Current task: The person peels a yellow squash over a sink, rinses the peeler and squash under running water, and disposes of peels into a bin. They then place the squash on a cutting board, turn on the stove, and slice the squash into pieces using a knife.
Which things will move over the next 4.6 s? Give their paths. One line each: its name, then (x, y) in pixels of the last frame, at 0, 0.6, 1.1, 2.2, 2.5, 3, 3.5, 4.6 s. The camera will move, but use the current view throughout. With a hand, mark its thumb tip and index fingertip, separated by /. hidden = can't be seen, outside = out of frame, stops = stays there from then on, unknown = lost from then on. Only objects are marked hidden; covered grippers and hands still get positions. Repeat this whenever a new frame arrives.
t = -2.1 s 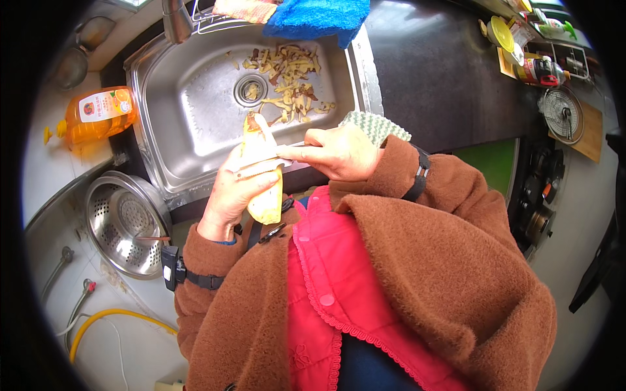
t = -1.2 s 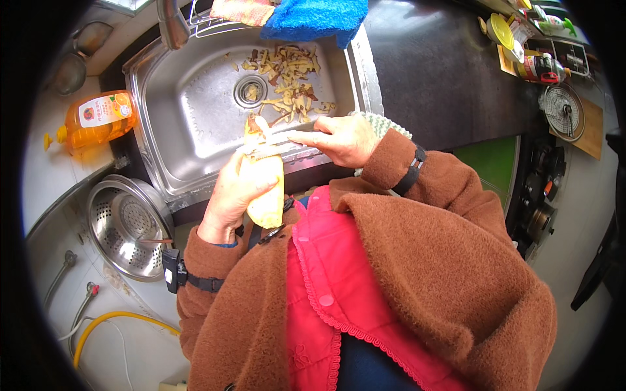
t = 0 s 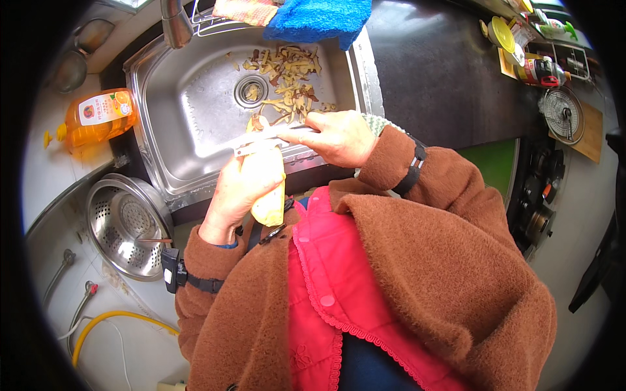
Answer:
peeled yellow squash: (265, 173) (264, 167) (263, 172) (251, 152) (250, 155) (242, 155) (236, 164) (248, 126)
metal peeler: (274, 137) (277, 107) (260, 132) (259, 144) (259, 141) (301, 99) (283, 96) (292, 71)
left hand: (277, 176)/(265, 145) (275, 171)/(263, 141) (281, 179)/(263, 145) (260, 170)/(236, 142) (260, 170)/(237, 143) (246, 181)/(228, 146) (250, 172)/(227, 145) (220, 113)/(237, 105)
right hand: (315, 142)/(279, 135) (300, 122)/(287, 120) (293, 141)/(282, 126) (302, 150)/(273, 137) (303, 149)/(274, 134) (329, 113)/(320, 102) (314, 117)/(301, 97) (320, 83)/(316, 72)

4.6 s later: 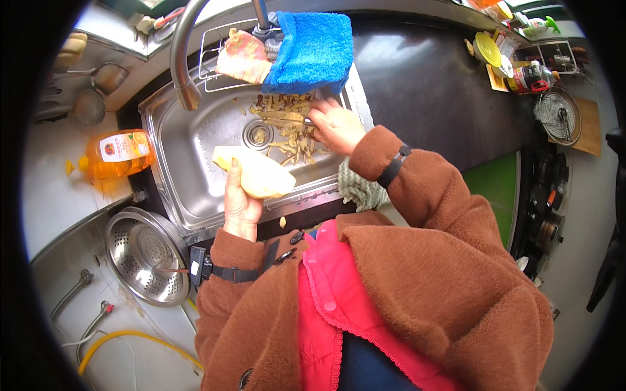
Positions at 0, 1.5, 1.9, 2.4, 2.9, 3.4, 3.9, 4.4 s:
peeled yellow squash: (254, 171) (372, 143) (379, 148) (374, 131) stops
metal peeler: (291, 117) hidden hidden (262, 129) (249, 144) stops
left hand: (230, 159)/(245, 150) (362, 126)/(357, 125) (373, 124)/(363, 123) (286, 141)/(296, 136) (238, 141)/(240, 133) (246, 140)/(239, 134) (236, 138)/(233, 133) (226, 139)/(234, 134)
right hand: (317, 127)/(313, 117) (302, 75)/(303, 63) (319, 83)/(308, 74) (287, 141)/(284, 130) (267, 154)/(265, 144) (267, 153)/(265, 146) (269, 156)/(267, 146) (262, 152)/(261, 156)

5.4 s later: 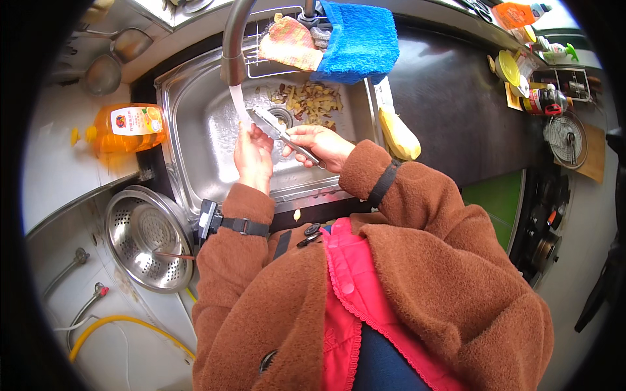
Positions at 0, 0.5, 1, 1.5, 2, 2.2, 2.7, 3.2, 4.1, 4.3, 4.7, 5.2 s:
metal peeler: (280, 134) (292, 132) (445, 54) outside outside hidden hidden hidden hidden hidden hidden hidden
left hand: (251, 122)/(253, 120) (257, 122)/(262, 122) (286, 77)/(280, 69) (305, 71)/(292, 55) (298, 74)/(290, 52) (266, 118)/(262, 107) (241, 103)/(248, 114) (252, 151)/(246, 134) (252, 163)/(251, 154) (249, 166)/(250, 158) (245, 175)/(245, 169) (249, 177)/(250, 173)
right hand: (289, 137)/(283, 141) (308, 145)/(301, 141) (460, 74)/(460, 65) (444, 8)/(443, 1) outside (429, 62)/(426, 57) (257, 114)/(246, 122) (279, 167)/(276, 156) (339, 163)/(338, 163) (346, 179)/(347, 178) (296, 132)/(305, 120) (331, 65)/(340, 52)

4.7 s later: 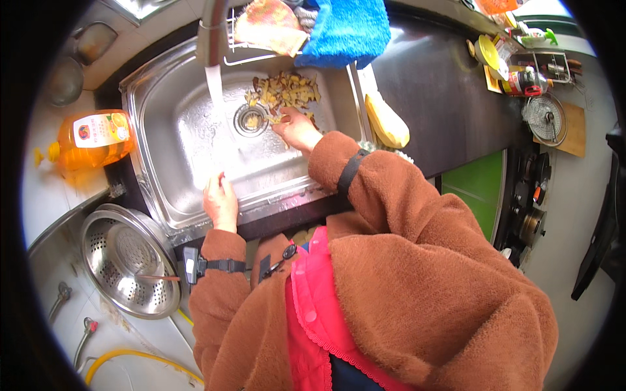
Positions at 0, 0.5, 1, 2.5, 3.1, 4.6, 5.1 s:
bunch of squash peels: (287, 95) (287, 95) (287, 95) (240, 107) (243, 114) (245, 122) (255, 110)
left hand: (223, 179)/(221, 172) (227, 181)/(227, 175) (229, 181)/(230, 175) (231, 186)/(233, 179) (232, 186)/(233, 179) (235, 186)/(233, 178) (265, 208)/(263, 206)
right hand: (274, 127)/(282, 113) (310, 52)/(319, 38) (317, 137)/(325, 133) (248, 122)/(241, 88) (256, 134)/(248, 116) (258, 123)/(255, 118) (264, 98)/(260, 92)

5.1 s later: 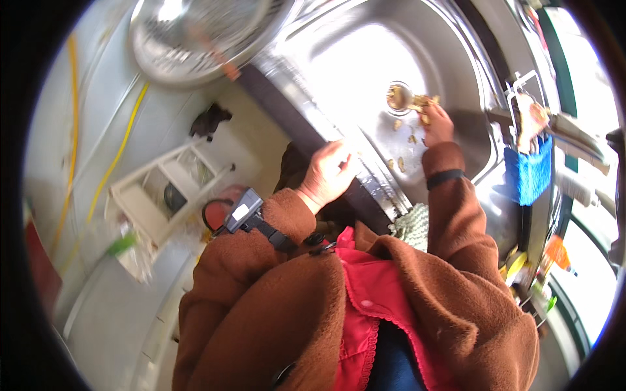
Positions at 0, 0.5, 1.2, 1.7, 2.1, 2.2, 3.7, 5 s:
bunch of squash peels: (424, 106) (420, 97) (398, 104) (388, 108) (393, 108) (398, 107) (226, 161) (209, 169)
left hand: (353, 155)/(356, 152) (264, 218)/(266, 214) (261, 250)/(263, 246) (246, 264)/(247, 259) (244, 268)/(245, 262) (242, 267)/(243, 261) (218, 252)/(219, 247) (211, 235)/(213, 230)
right hand: (425, 106)/(426, 99) (423, 101)/(424, 91) (403, 105)/(398, 103) (391, 109)/(388, 105) (394, 114)/(393, 108) (397, 113)/(398, 107) (227, 155)/(234, 161) (213, 171)/(215, 172)

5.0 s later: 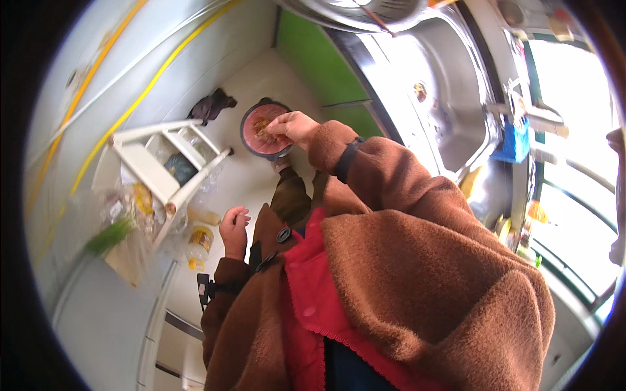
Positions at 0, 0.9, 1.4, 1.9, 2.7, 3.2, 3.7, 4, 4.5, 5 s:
left hand: (241, 214)/(243, 208) (387, 78)/(394, 75) (397, 71)/(398, 69) (391, 74)/(395, 72) stops
right hand: (268, 131)/(268, 132) (412, 145)/(416, 145) (395, 136)/(399, 138) (425, 138)/(434, 139) (403, 115)/(414, 115) (429, 115)/(439, 115) (407, 97)/(411, 93) (423, 123)/(428, 124) (409, 98)/(411, 86) (410, 98)/(412, 87)

